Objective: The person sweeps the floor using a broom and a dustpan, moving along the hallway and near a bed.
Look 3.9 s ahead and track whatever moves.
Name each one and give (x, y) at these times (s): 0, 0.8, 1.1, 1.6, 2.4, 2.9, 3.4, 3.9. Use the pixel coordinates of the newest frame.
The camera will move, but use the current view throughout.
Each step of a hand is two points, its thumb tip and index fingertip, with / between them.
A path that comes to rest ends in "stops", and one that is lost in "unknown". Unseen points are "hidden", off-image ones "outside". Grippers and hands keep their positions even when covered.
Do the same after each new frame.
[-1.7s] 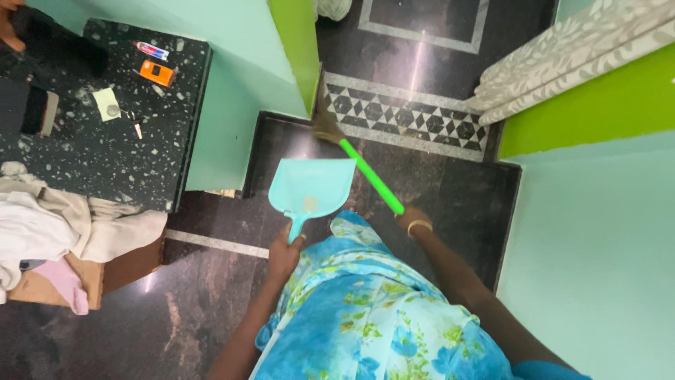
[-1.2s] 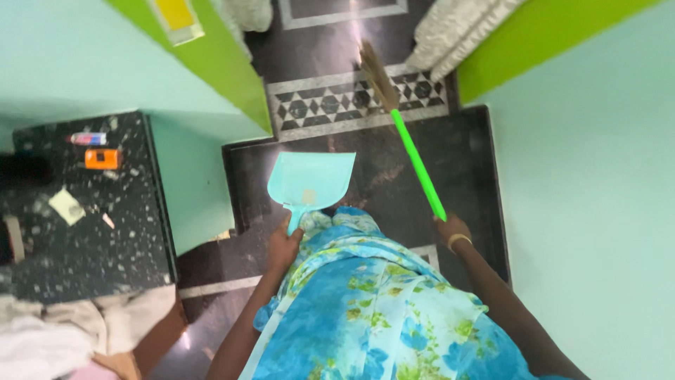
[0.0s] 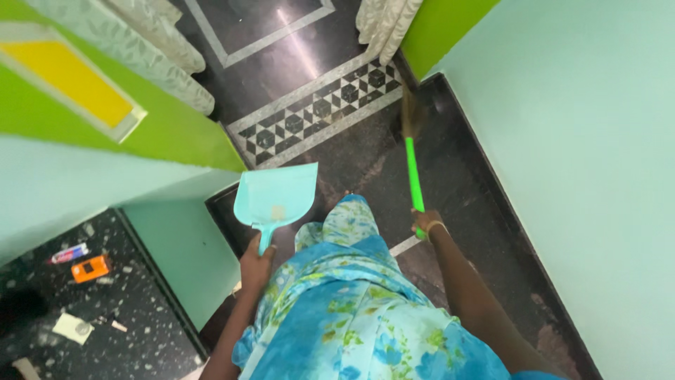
light blue plastic dustpan: (275, 198) (301, 172) (292, 176) (273, 189) (262, 198) (274, 167) (299, 153) (304, 144)
grass broom with green handle: (410, 153) (387, 92) (393, 117) (386, 150) (347, 143) (393, 147) (379, 60) (406, 142)
left hand: (273, 246)/(264, 231) (302, 218)/(294, 207) (292, 222)/(280, 211) (273, 236)/(264, 224) (259, 245)/(250, 231) (279, 212)/(270, 204) (310, 195)/(299, 189) (317, 186)/(304, 180)
right hand: (408, 209)/(412, 222) (419, 154)/(425, 163) (400, 181)/(400, 179) (395, 227)/(397, 237) (382, 230)/(389, 229) (467, 183)/(473, 180) (443, 102)/(449, 101) (490, 151)/(492, 152)

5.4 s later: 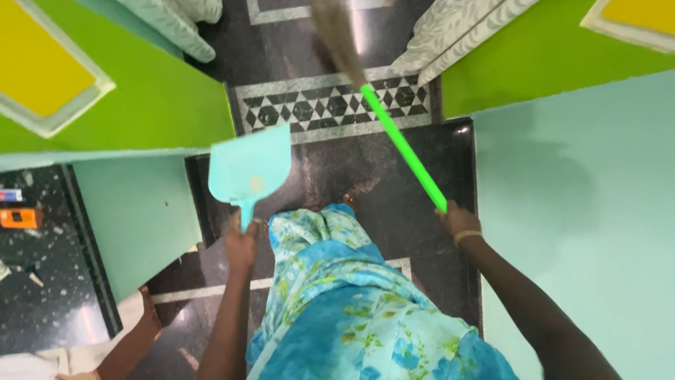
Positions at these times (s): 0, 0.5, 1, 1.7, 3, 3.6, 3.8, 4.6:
light blue plastic dustpan: (250, 169) (204, 137) (202, 132) (199, 144) (289, 117) (256, 76) (258, 71) outside
grass broom with green handle: (382, 114) (350, 171) (356, 158) (308, 100) (348, 150) (331, 95) (323, 111) (308, 29)
left hand: (255, 221)/(244, 208) (223, 200)/(211, 184) (218, 200)/(206, 183) (217, 212)/(204, 195) (274, 171)/(266, 153) (240, 129)/(233, 112) (243, 125)/(235, 107) outside
right hand: (437, 211)/(449, 209) (434, 209)/(442, 203) (451, 234)/(462, 229) (364, 171)/(374, 170) (387, 174)/(393, 173) (381, 152)/(395, 145) (355, 133)/(363, 124) (410, 61)/(411, 52)

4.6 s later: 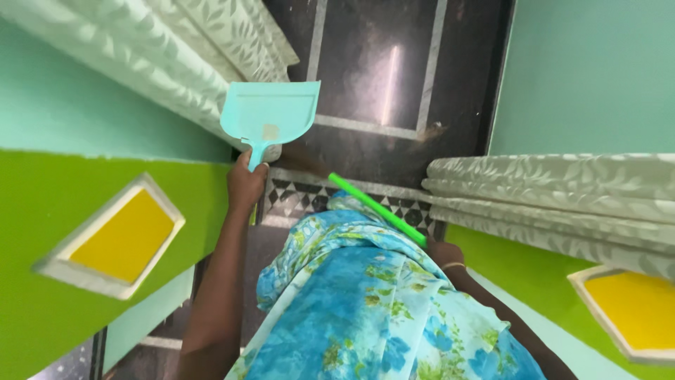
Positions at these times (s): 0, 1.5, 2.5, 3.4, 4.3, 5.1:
light blue plastic dustpan: (269, 114) (371, 49) (422, 76) outside outside (407, 44)
grass broom with green handle: (350, 189) (429, 71) (344, 34) outside outside outside
white leaf-patterned curtain: (169, 58) (169, 58) (169, 58) hidden outside outside
left hand: (265, 165)/(254, 150) (340, 96)/(337, 84) (336, 1)/outside unknown
right hand: (425, 250)/(428, 238) (418, 138)/(419, 158) (395, 125)/(400, 136) outside/(443, 22) outside (394, 105)/(397, 102)

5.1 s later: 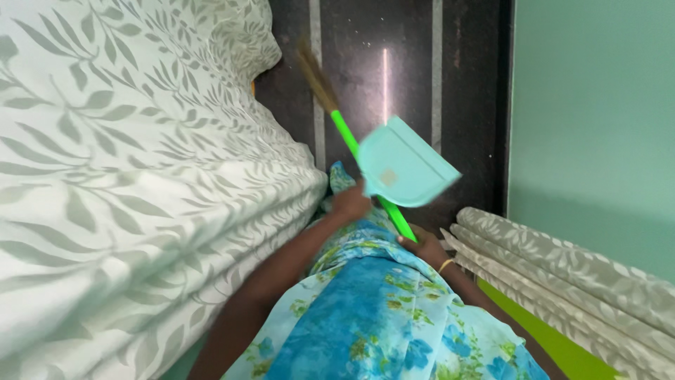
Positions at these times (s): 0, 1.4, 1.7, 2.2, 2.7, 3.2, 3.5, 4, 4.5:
light blue plastic dustpan: (404, 167) (212, 114) (195, 111) (172, 114) (134, 115) (126, 100) (209, 97) (270, 4) outside
grass broom with green handle: (346, 133) (341, 203) (401, 131) (349, 223) (346, 232) (330, 181) (385, 110) (336, 139) (408, 24)
white leaf-patterned curtain: (132, 174) (188, 208) (186, 204) (165, 205) (160, 203) (145, 199) (93, 185) (78, 68) outside
left hand: (368, 201)/(360, 183) (159, 147)/(163, 138) (139, 136)/(143, 122) (105, 125)/(109, 123) (91, 155)/(89, 144) (115, 155)/(98, 137) (188, 152)/(177, 140) (231, 52)/(225, 35) outside
right hand: (399, 241)/(403, 226) (426, 230)/(416, 218) (427, 215)/(434, 209) (451, 260)/(442, 243) (436, 267)/(428, 255) (420, 198)/(407, 186) (412, 180)/(419, 173) (429, 179)/(421, 166) (423, 115)/(431, 112)

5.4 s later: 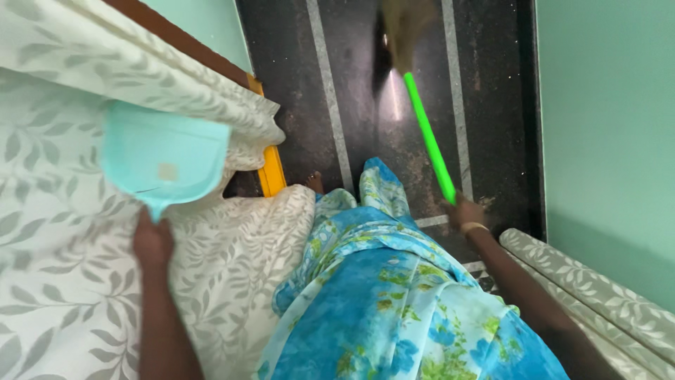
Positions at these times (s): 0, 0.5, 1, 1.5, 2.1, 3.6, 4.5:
light blue plastic dustpan: (166, 156) (276, 121) (216, 112) (291, 75) (410, 96) (447, 105) (400, 105)
grass broom with green handle: (416, 97) (356, 127) (319, 102) (407, 115) (468, 174) (417, 237) (462, 195)
white leaf-patterned curtain: (116, 211) outside stops
left hand: (166, 218)/(145, 204) (237, 168)/(231, 148) (189, 168)/(179, 148) (252, 128)/(248, 105) (355, 117)/(360, 100) (400, 98)/(407, 81) (358, 104)/(361, 88)
right hand: (445, 201)/(454, 189) (442, 156)/(434, 141) (362, 200)/(370, 187) (396, 199)/(403, 203) (436, 256)/(440, 259) (320, 272)/(329, 279) (399, 232)/(392, 235)

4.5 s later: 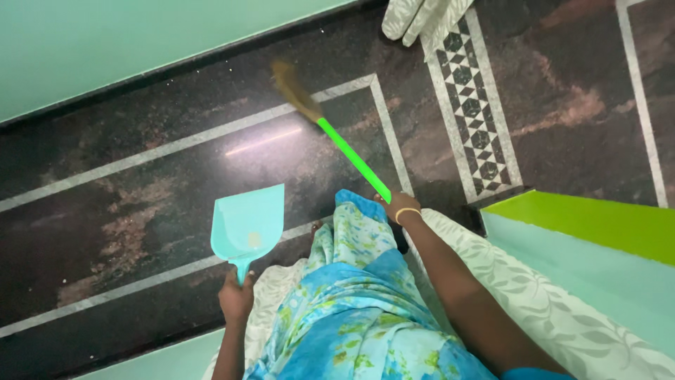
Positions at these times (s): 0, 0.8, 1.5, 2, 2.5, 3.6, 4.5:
light blue plastic dustpan: (248, 226) (236, 220) (262, 203) (271, 195) (293, 179) (272, 103) (380, 87)
grass broom with green handle: (333, 134) (340, 176) (487, 222) (369, 183) (470, 200) (524, 194) (422, 150)
left hand: (250, 273)/(237, 268) (244, 270)/(232, 264) (258, 253)/(247, 244) (268, 246)/(255, 236) (284, 230)/(271, 219) (277, 172)/(268, 165) (369, 151)/(357, 144)
right hand: (380, 198)/(387, 200) (377, 251)/(384, 246) (450, 261)/(453, 269) (410, 265)/(413, 255) (463, 308)/(472, 307) (492, 269)/(500, 280) (497, 230)/(494, 228)

